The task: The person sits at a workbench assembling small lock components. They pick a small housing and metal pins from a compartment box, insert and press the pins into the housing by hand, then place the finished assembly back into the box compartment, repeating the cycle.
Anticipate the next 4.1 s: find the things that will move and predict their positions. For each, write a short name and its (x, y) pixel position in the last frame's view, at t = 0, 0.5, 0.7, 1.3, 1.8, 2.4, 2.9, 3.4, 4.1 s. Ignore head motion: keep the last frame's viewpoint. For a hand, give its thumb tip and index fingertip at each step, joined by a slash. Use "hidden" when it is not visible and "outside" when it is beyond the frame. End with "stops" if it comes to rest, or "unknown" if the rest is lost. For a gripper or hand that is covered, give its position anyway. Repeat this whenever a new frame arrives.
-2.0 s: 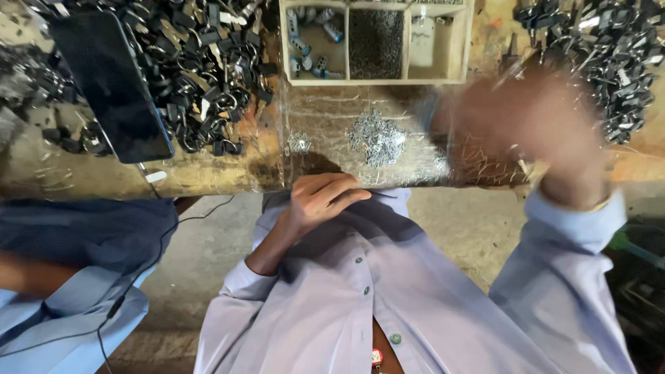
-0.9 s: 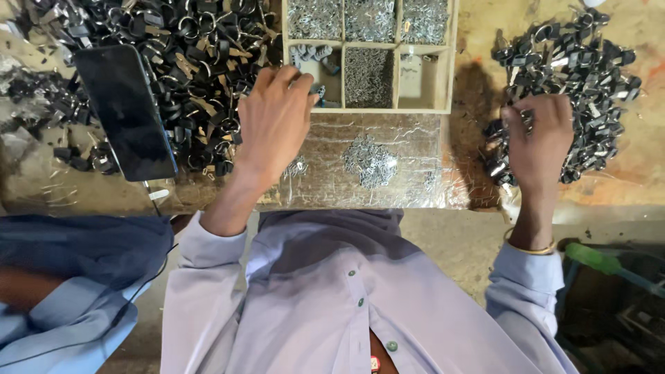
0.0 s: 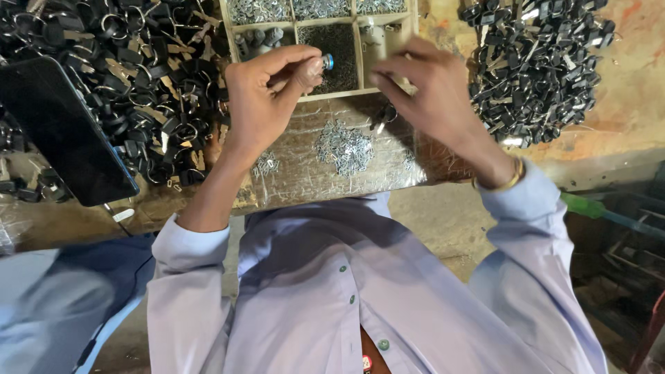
blue-capped metal lock cylinder: (320, 63) (315, 53) (313, 49) (319, 56) (320, 63) stops
left hand: (319, 65)/(320, 50) (314, 66)/(310, 43) (308, 60)/(305, 37) (318, 70)/(311, 48) (324, 73)/(315, 55) stops
right hand: (373, 78)/(377, 71) (344, 58)/(343, 51) (335, 56)/(343, 48) (336, 45)/(336, 40) (330, 54)/(328, 49) (327, 63)/(322, 55) (328, 62)/(325, 55) (327, 62)/(323, 58) (334, 65)/(332, 56)

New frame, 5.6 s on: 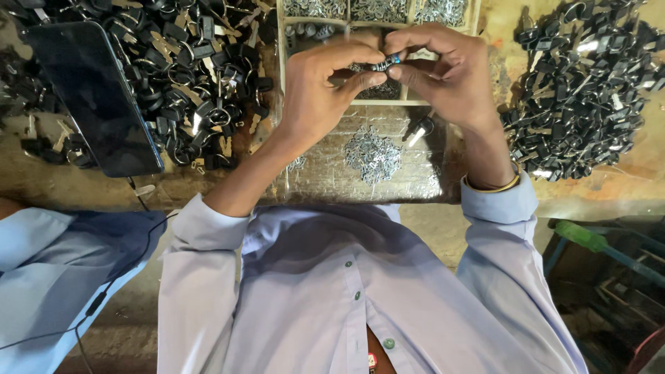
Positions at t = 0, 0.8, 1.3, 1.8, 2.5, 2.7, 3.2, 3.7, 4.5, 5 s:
blue-capped metal lock cylinder: (384, 64) (368, 59) (371, 67) (365, 71) (366, 70) (366, 67) stops
left hand: (379, 77)/(379, 54) (362, 71)/(361, 49) (365, 76)/(364, 56) (363, 78)/(360, 63) stops
right hand: (392, 69)/(390, 38) (393, 62)/(393, 54) (382, 59)/(381, 54) (375, 72)/(371, 63) (378, 71)/(373, 58) (381, 69)/(372, 54) (388, 51)/(393, 53) (391, 55)/(386, 49) (378, 69)/(377, 58) (403, 49)/(404, 40)

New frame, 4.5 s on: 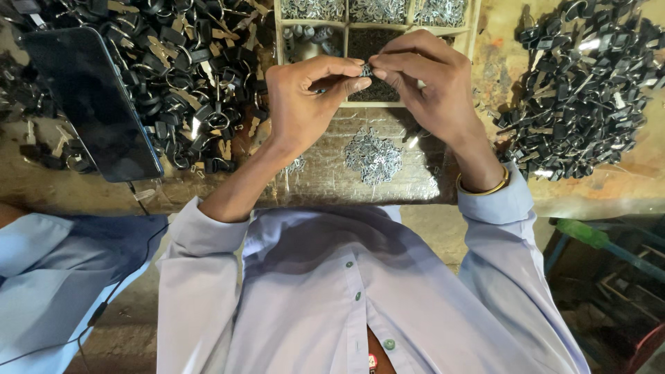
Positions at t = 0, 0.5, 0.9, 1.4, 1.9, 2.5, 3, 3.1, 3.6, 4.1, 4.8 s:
blue-capped metal lock cylinder: (366, 70) (370, 67) (366, 66) (348, 165) (344, 217) (331, 209) (298, 205) (301, 205) (319, 203) (334, 194) (319, 196)
black-headed keys on a ring: (417, 135) (417, 135) (417, 135) (417, 135) (420, 127) (426, 124) stops
left hand: (363, 79)/(358, 66) (364, 79)/(358, 68) (359, 76)/(354, 65) (338, 172)/(332, 164) (340, 225)/(334, 217) (328, 217)/(319, 210) (300, 212)/(289, 201) (302, 212)/(292, 202) (320, 211)/(311, 200) (330, 203)/(325, 192) (316, 204)/(310, 193)
right hand: (377, 70)/(376, 59) (403, 50)/(404, 41) (422, 107)/(415, 107) (425, 145)/(426, 146) (424, 137)/(430, 112) (418, 130)/(432, 116) (322, 190)/(325, 170) (331, 194)/(334, 163) (347, 216)/(348, 210) (348, 199)/(355, 192) (341, 211)/(336, 206)

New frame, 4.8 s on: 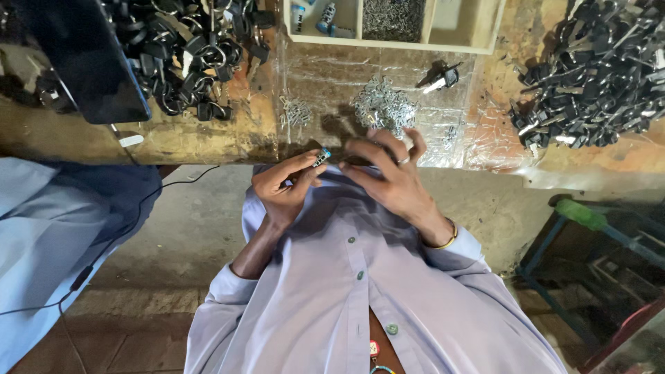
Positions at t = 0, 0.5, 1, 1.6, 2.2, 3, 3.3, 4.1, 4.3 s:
blue-capped metal lock cylinder: (321, 158) (341, 157) (336, 159) (338, 159) stops
left hand: (318, 167)/(312, 154) (334, 168)/(330, 155) (327, 169)/(325, 157) (333, 168)/(329, 155) (334, 168)/(332, 154) (333, 167)/(332, 156) (331, 167)/(328, 156) (339, 167)/(333, 155) (340, 168)/(333, 154)
right hand: (344, 174)/(339, 168) (355, 164)/(362, 143) (363, 149)/(371, 128) (362, 177)/(363, 170) (354, 165)/(358, 156) (353, 162)/(350, 152) (357, 171)/(372, 144) (352, 167)/(354, 161) (353, 162)/(358, 156)

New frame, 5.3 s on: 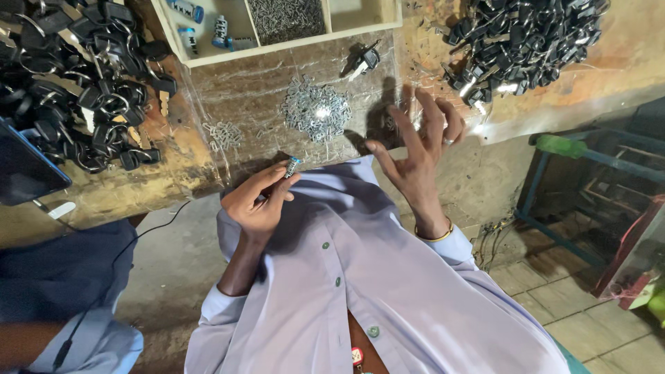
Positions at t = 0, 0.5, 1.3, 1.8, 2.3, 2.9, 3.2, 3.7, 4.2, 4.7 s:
blue-capped metal lock cylinder: (292, 167) (289, 166) (300, 158) (265, 168) (291, 160) (294, 158) (306, 173) (296, 169) (300, 165) (323, 194)
black-headed keys on a ring: (364, 61) (364, 61) (364, 61) (364, 61) (364, 61) (364, 61) (364, 61) (382, 64) (333, 148) (339, 181)
left hand: (288, 176)/(280, 166) (286, 176)/(277, 165) (293, 174)/(287, 161) (264, 178)/(254, 169) (290, 173)/(280, 162) (291, 171)/(284, 163) (301, 183)/(299, 179) (301, 175)/(287, 160) (302, 169)/(291, 156) (312, 189)/(298, 174)
right hand: (363, 143)/(388, 114) (349, 166)/(355, 151) (308, 171)/(302, 150) (290, 177)/(282, 143) (313, 156)/(313, 149) (303, 170)/(305, 156) (310, 189)/(309, 159) (375, 70)/(388, 54) (340, 150)/(340, 133) (355, 181)/(342, 182)

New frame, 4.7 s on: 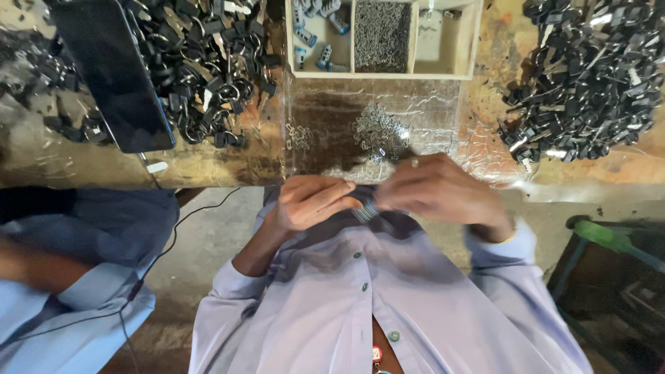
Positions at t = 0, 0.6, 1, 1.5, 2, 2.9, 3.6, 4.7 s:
blue-capped metal lock cylinder: hidden hidden hidden hidden (330, 35) (360, 31) (366, 36) (364, 51)
black-headed keys on a ring: hidden hidden hidden (562, 73) (466, 106) (443, 94) (440, 107) hidden
left hand: (355, 202)/(348, 184) (327, 122)/(323, 107) (323, 64)/(316, 49) (332, 55)/(314, 52) (363, 39)/(356, 27) (358, 44)/(360, 22) (361, 51)/(361, 25) (362, 61)/(359, 40)

